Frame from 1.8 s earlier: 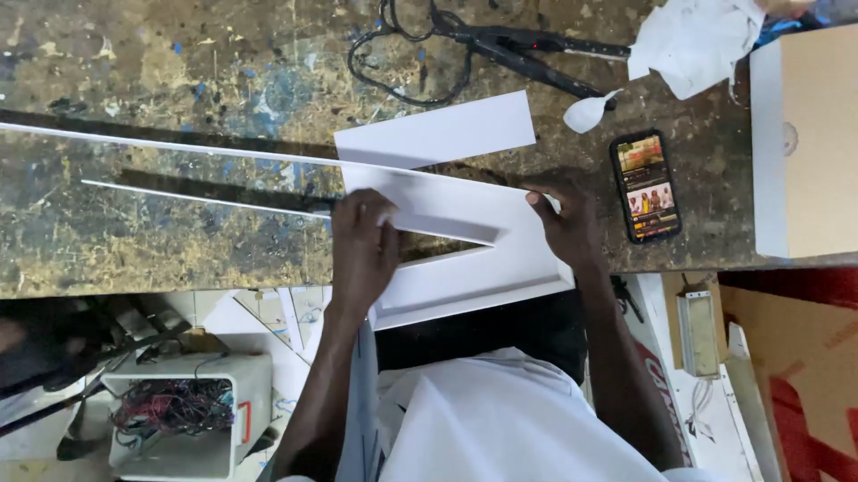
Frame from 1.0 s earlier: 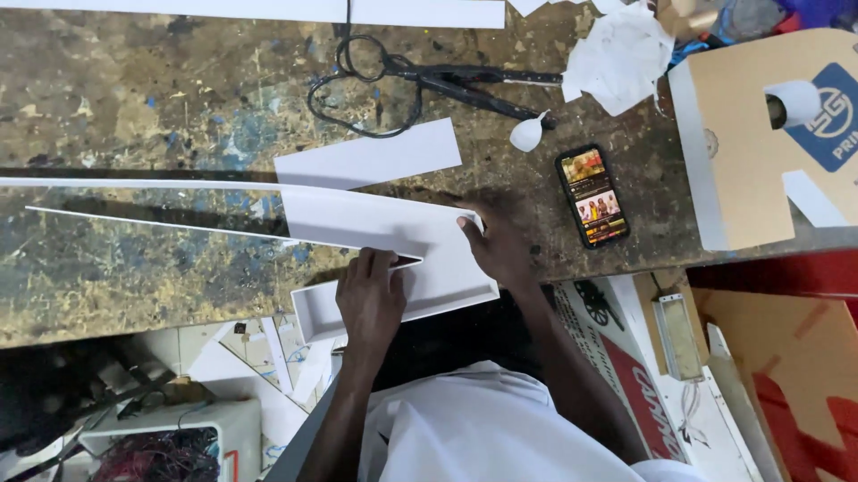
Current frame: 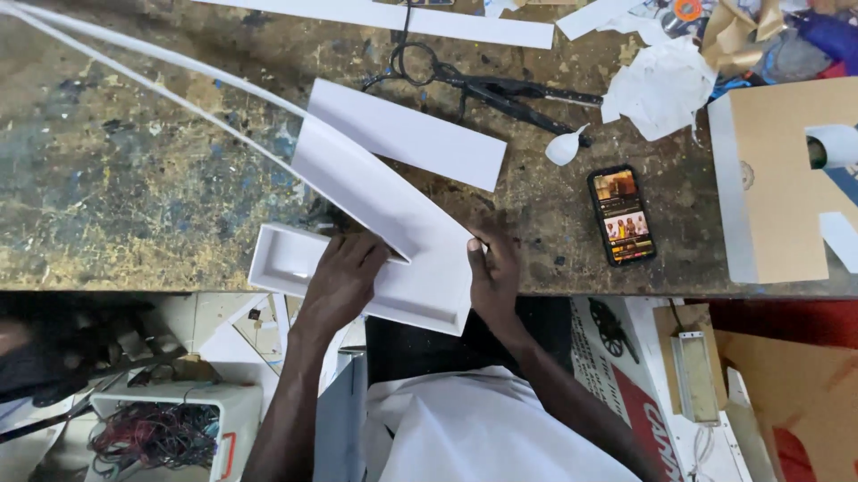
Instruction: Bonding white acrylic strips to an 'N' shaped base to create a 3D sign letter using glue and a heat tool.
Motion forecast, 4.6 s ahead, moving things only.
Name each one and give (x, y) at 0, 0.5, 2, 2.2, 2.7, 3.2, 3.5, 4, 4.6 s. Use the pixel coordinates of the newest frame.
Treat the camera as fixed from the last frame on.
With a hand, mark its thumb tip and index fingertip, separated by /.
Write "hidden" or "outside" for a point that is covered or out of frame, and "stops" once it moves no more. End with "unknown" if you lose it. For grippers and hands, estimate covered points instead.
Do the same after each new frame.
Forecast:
white acrylic N letter with attached side strips: (382, 208) (347, 216) (356, 221) (360, 223) (360, 223) (348, 228) (348, 228) (353, 229) (369, 236)
black corded heat tongs: (507, 96) (507, 96) (507, 96) (507, 96) (507, 96) (507, 96) (510, 100) (513, 106) (545, 152)
small white glue bottle: (563, 149) (563, 149) (563, 149) (566, 148) (666, 184) (658, 181) stops
left hand: (374, 265)/(387, 255) (309, 245)/(315, 240) (425, 218)/(413, 196) (503, 237)/(499, 213) (505, 232)/(501, 210) (376, 198)/(340, 168) (383, 209)/(360, 178) (389, 217)/(378, 180) (406, 224)/(405, 186)
right hand: (480, 239)/(471, 220) (395, 279)/(391, 252) (568, 170)/(589, 152) (556, 147)/(574, 141) (652, 187)/(671, 196) (511, 195)/(512, 179) (486, 122)/(497, 72) (490, 99)/(509, 77) (531, 161)/(544, 126)

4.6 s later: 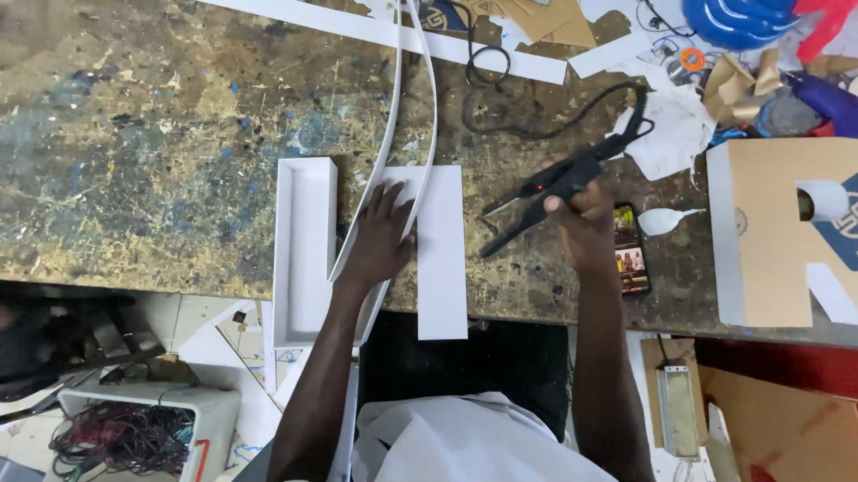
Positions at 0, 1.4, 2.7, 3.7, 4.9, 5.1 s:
white acrylic N letter with attached side strips: (375, 252) (276, 230) (269, 232) (277, 239) (281, 231) (280, 231)
black corded heat tongs: (556, 185) (411, 167) (334, 175) (329, 179) (301, 175) (297, 175)
left hand: (413, 243)/(415, 204) (317, 217)/(320, 203) (321, 226)/(300, 179) (346, 215)/(319, 196) (340, 209)/(325, 195) (338, 208)/(321, 192)
right hand: (543, 192)/(557, 160) (373, 202)/(351, 146) (311, 189)/(277, 168) (305, 185)/(270, 169) (309, 193)/(284, 161) (315, 188)/(278, 150)

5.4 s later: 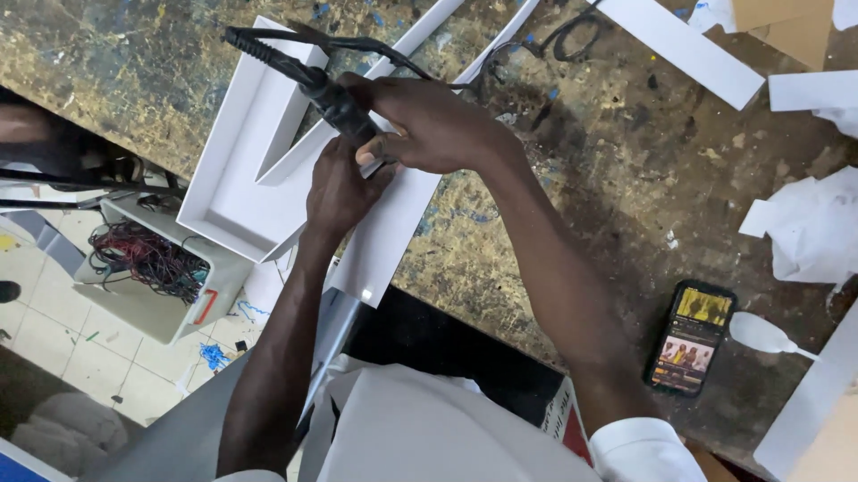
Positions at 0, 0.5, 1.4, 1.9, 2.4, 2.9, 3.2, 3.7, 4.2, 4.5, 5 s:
white acrylic N letter with attached side strips: (319, 171) (321, 171) (321, 173) (321, 174) (318, 177) (334, 196) (339, 195) (334, 188) (325, 182) (327, 186) (329, 190)
black corded heat tongs: (349, 118) (336, 123) (339, 119) (340, 122) (638, 144) (629, 192) (591, 187) (580, 175) stops
left hand: (396, 164)/(373, 143) (391, 163)/(377, 150) (390, 165)/(378, 152) (389, 166)/(373, 148) (371, 182)/(380, 146) (362, 159)/(359, 131) (365, 152)/(357, 134) (351, 149)/(348, 133) (347, 146)/(350, 135) (339, 129)/(355, 124) (356, 119)/(366, 121)
right hand: (366, 154)/(333, 88) (383, 149)/(330, 88) (365, 166)/(340, 116) (366, 158)/(339, 113) (573, 173)/(605, 127) (587, 181)/(658, 130) (553, 178)/(600, 137) (412, 143)/(411, 114) (384, 118)/(381, 116) (384, 120)/(381, 117) (396, 133)/(381, 112)

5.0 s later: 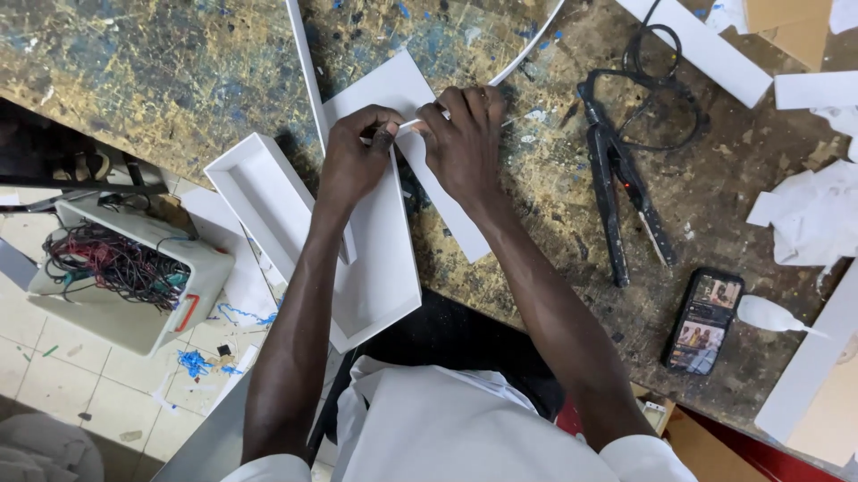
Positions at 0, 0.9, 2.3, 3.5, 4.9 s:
white acrylic N letter with attached side strips: (365, 194) (370, 204) (367, 227) (361, 233) (358, 225)
black corded heat tongs: (613, 171) (627, 180) (591, 262) (430, 162) (401, 156)
left hand: (395, 120)/(403, 122) (392, 126)/(410, 128) (390, 160)/(391, 173) (388, 193)/(386, 175) (382, 193)/(381, 177)
right hand: (432, 134)/(421, 113) (576, 145)/(634, 102) (558, 294)/(568, 235) (402, 200)/(398, 153) (364, 198)/(359, 157)

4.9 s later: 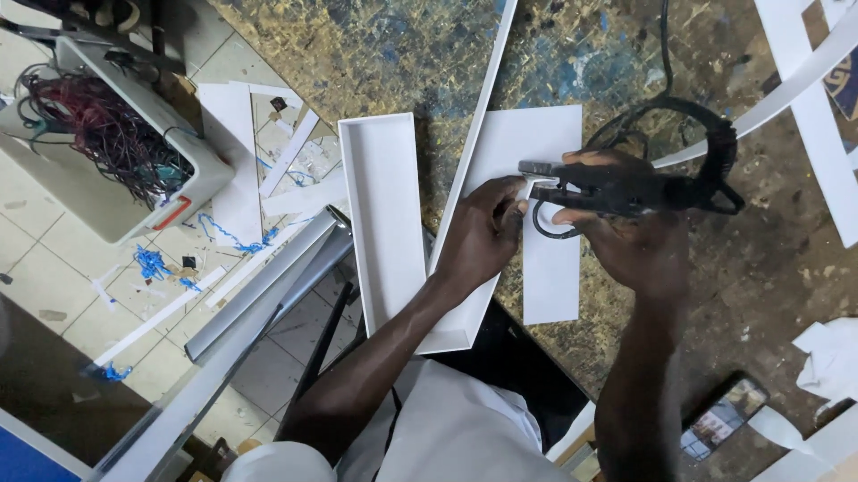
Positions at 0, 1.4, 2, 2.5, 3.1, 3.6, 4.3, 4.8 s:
white acrylic N letter with attached side strips: (479, 221) (471, 223) (494, 232) (498, 237) (494, 233) stops
black corded heat tongs: (603, 187) (592, 187) (641, 217) (666, 235) (673, 241) (680, 241) (674, 240) (806, 259)
left hand: (523, 201)/(523, 183) (520, 203)/(529, 181) (543, 215)/(536, 174) (547, 215)/(542, 188) (541, 215)/(538, 192) (544, 218)/(539, 191) (544, 219)/(540, 190) (537, 212)/(534, 184)
right hand: (545, 214)/(567, 173) (554, 206)/(563, 207) (571, 215)/(580, 170) (579, 221)/(596, 165) (581, 218)/(600, 174) (585, 219)/(614, 163) (587, 216)/(601, 171) (760, 259)/(836, 262)

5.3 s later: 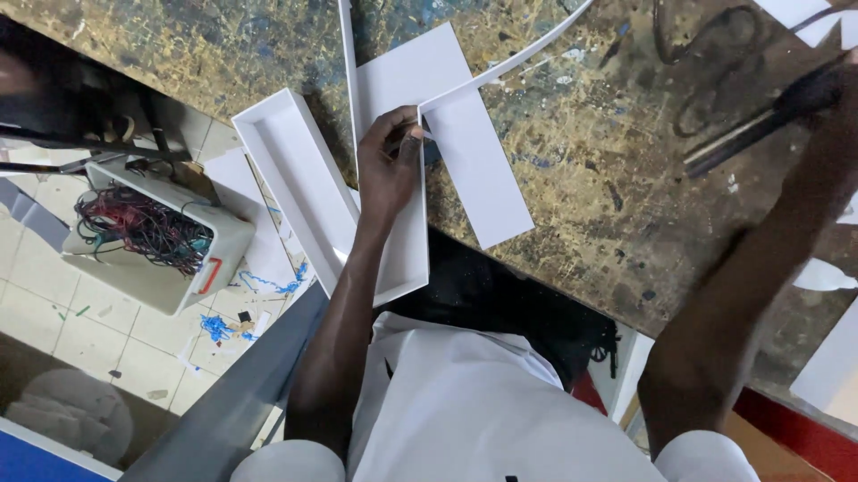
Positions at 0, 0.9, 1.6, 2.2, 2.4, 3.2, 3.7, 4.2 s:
black corded heat tongs: (791, 107) (691, 76) (691, 76) (721, 72) (757, 17) outside stops
right hand: (844, 59)/(837, 73) (422, 109)/(427, 104) (425, 112)/(424, 97) (665, 54)/(709, 23) (701, 9)/outside (594, 78)/(618, 41) (608, 33)/outside (624, 46)/(618, 53)

